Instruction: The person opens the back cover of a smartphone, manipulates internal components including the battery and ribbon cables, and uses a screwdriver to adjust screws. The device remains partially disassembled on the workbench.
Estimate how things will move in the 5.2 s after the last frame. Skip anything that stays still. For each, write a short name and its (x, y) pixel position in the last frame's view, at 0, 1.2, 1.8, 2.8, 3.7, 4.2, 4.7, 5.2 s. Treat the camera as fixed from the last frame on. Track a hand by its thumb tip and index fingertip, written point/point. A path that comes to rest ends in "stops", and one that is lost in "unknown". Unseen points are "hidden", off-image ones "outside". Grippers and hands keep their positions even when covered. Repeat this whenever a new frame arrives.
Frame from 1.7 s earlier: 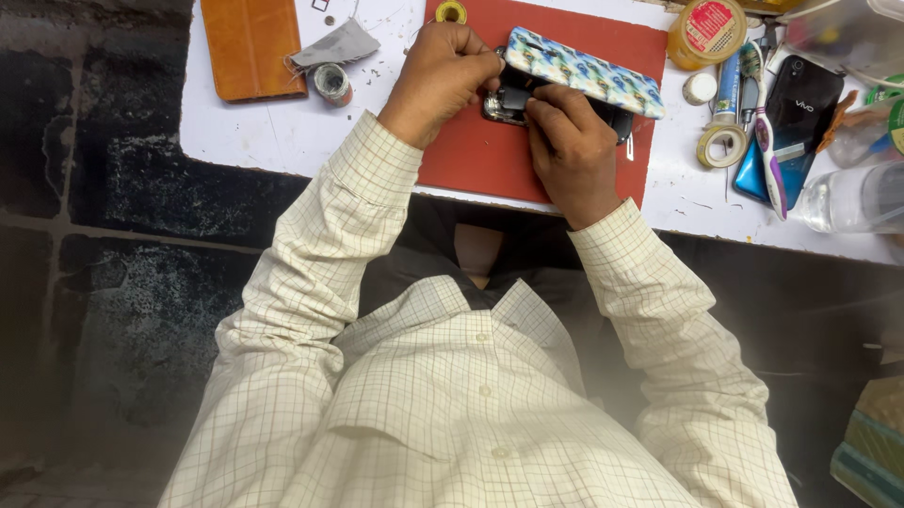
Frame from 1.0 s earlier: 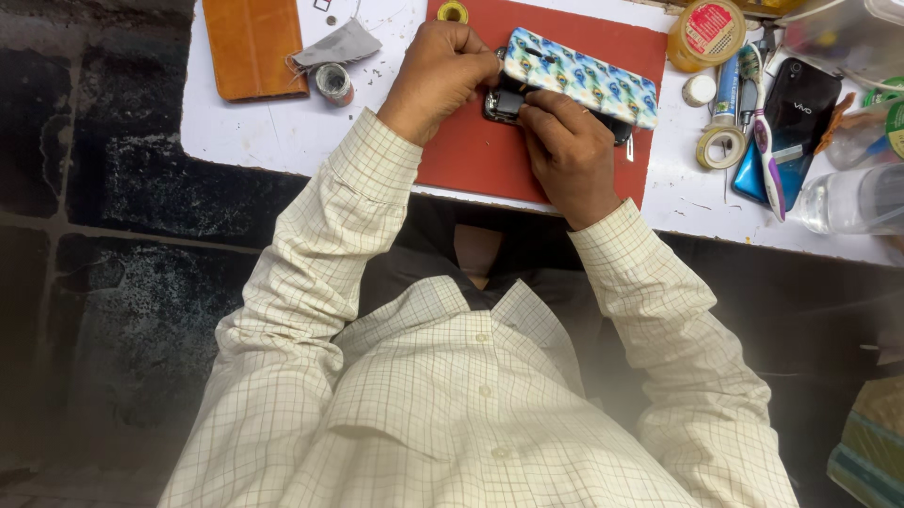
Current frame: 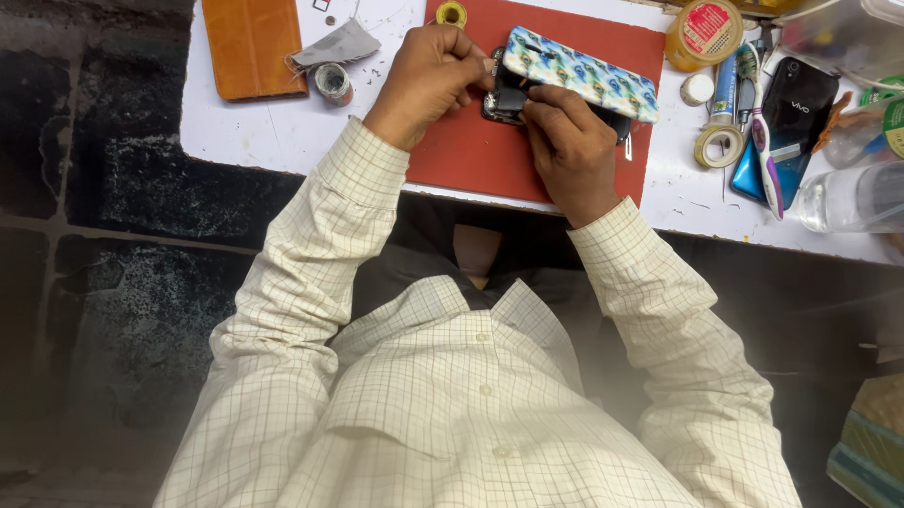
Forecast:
left hand: (485, 59)/(483, 67) (496, 71)/(500, 48) (478, 65)/(492, 53) (497, 75)/(494, 79) (487, 127)/(492, 101) (488, 131)/(490, 100) (487, 130)/(508, 107) (504, 119)/(510, 100)
right hand: (523, 113)/(528, 105) (517, 120)/(517, 109) (519, 119)/(520, 112) (520, 122)/(521, 113) (522, 124)/(521, 116) (559, 122)/(556, 114) (562, 128)/(585, 79) (570, 125)/(575, 76)

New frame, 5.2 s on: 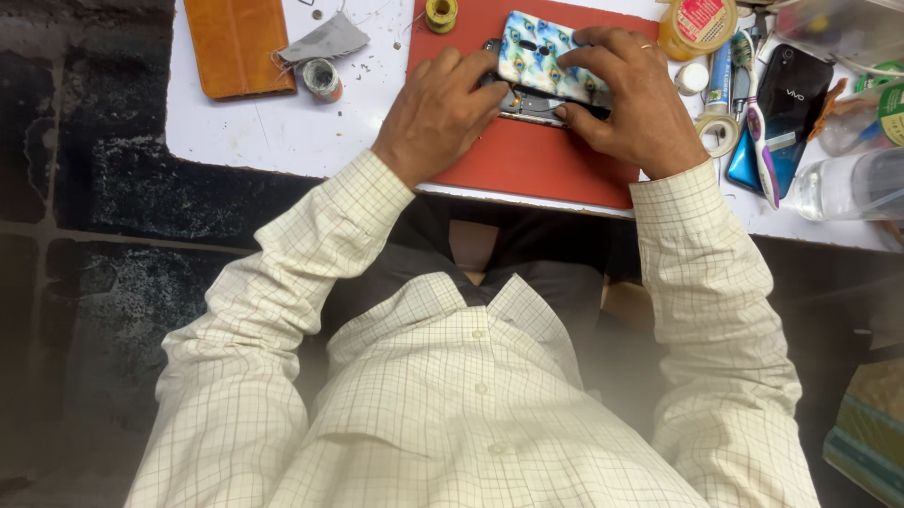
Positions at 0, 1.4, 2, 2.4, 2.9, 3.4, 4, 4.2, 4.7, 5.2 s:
left hand: (494, 109)/(500, 91) (500, 116)/(485, 100) (496, 108)/(484, 93) (496, 99)/(486, 86) (503, 93)/(493, 73) (505, 83)/(497, 63) stops
right hand: (562, 115)/(566, 64) (566, 94)/(559, 45) (567, 104)/(546, 50) (567, 99)/(547, 46) (549, 109)/(553, 101) (533, 85)/(557, 76) (536, 83)/(528, 68) (542, 78)/(528, 68) (535, 130)/(513, 94) (548, 110)/(529, 90)

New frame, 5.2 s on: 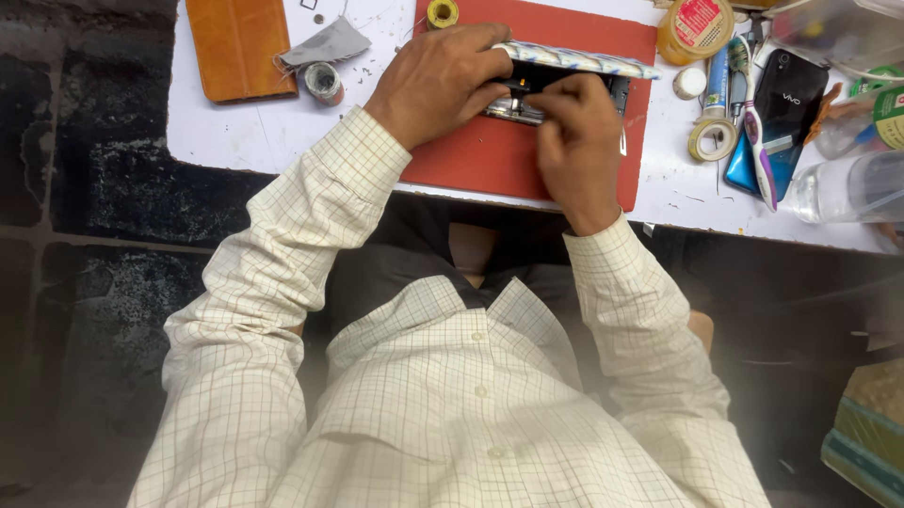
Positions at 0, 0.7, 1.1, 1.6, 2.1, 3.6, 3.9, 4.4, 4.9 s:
blue and white patterned phone back cover: (575, 59) (579, 54) (578, 55) (579, 57) (580, 40) (566, 44) stops
left hand: (500, 93)/(498, 69) (502, 92)/(497, 67) (502, 91)/(487, 69) (509, 88)/(496, 61) (502, 89)/(512, 51) (487, 64)/(452, 49) (495, 79)/(460, 55) (499, 87)/(497, 78) (504, 84)/(497, 88)
right hand: (547, 116)/(528, 97) (527, 68)/(528, 83) (525, 73)/(520, 82) (529, 88)/(524, 75) (524, 91)/(540, 70) (519, 101)/(515, 78) (517, 104)/(508, 82) (511, 104)/(510, 80) (509, 105)/(532, 75)

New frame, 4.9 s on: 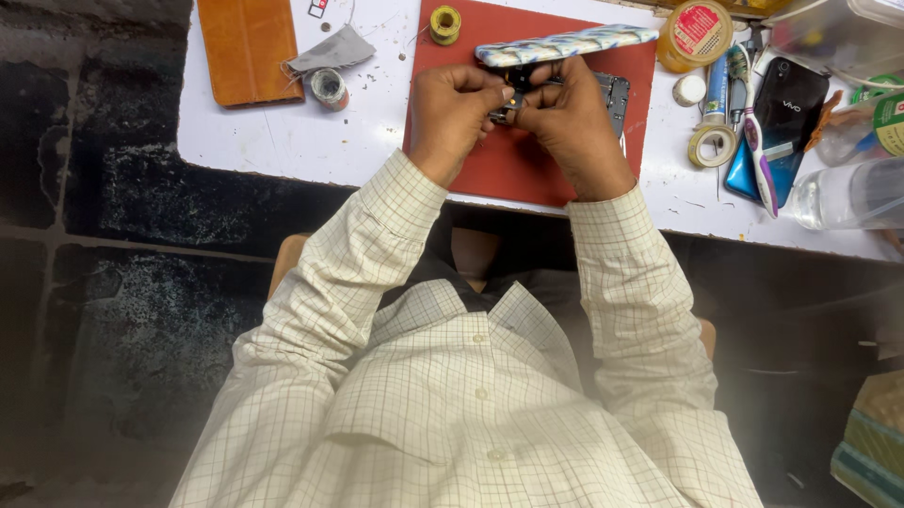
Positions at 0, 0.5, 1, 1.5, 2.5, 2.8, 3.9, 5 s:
blue and white patterned phone back cover: (565, 45) (566, 53) (567, 63) (567, 53) (563, 60) stops
right hand: (513, 109)/(535, 79) (521, 108)/(531, 91) (528, 111)/(532, 106) (549, 94)/(541, 92) (528, 154)/(524, 129) (528, 155)/(523, 123) (535, 147)/(522, 117) (525, 156)/(515, 122)

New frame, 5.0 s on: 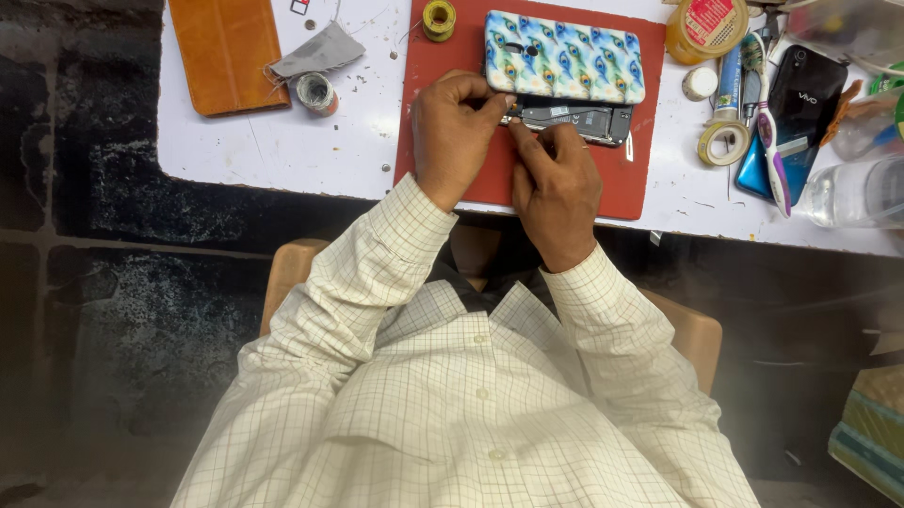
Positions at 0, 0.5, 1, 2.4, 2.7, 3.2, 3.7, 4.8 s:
blue and white patterned phone back cover: (564, 58) (564, 58) (564, 58) (576, 74) (580, 77) (586, 75) (578, 68) (575, 65)
left hand: (508, 98)/(498, 104) (507, 99)/(496, 102) (507, 101)/(495, 101) (457, 94)/(460, 57) (482, 108)/(501, 35) (491, 79)/(490, 70) (490, 63)/(492, 59) (484, 80)/(484, 74)
right hand: (523, 157)/(513, 123) (523, 153)/(512, 120) (529, 152)/(516, 122) (566, 133)/(579, 41) (569, 139)/(582, 40) (574, 139)/(592, 43) (564, 133)/(588, 23) (560, 127)/(593, 14)

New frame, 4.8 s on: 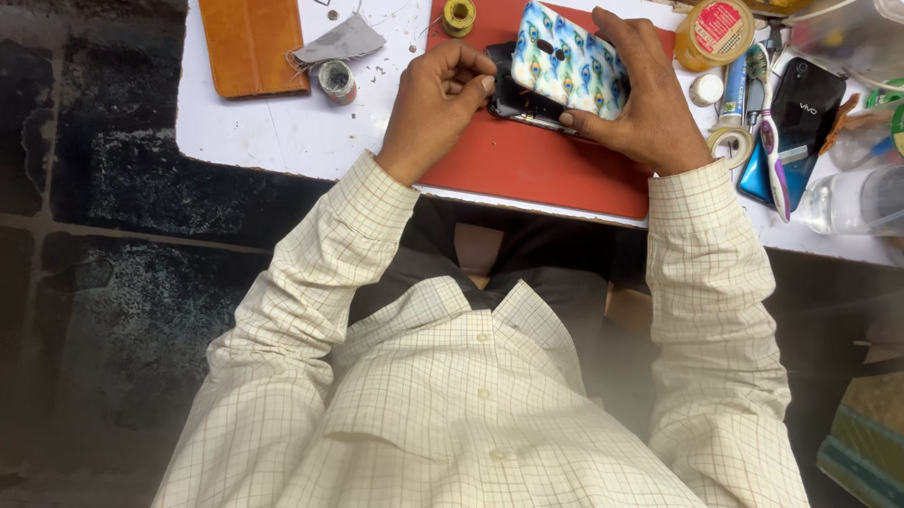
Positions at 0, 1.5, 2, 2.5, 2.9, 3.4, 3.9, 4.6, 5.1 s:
blue and white patterned phone back cover: (579, 66) (587, 73) (585, 73) (589, 76) (583, 69) (583, 69) (584, 70) (584, 68) (584, 89)
left hand: (491, 80)/(492, 73) (501, 111)/(486, 91) (504, 108)/(488, 87) (511, 125)/(510, 20) (512, 115)/(523, 8) (507, 115)/(522, 11) (503, 119)/outside (509, 108)/(514, 8) (507, 99)/outside
right hand: (563, 127)/(597, 18) (563, 137)/(615, 21) (562, 136)/(615, 17) (565, 142)/(628, 15) (567, 135)/(635, 8) (566, 134)/(636, 6) (565, 138)/(638, 8) (565, 135)/(642, 5) (570, 159)/(625, 26)

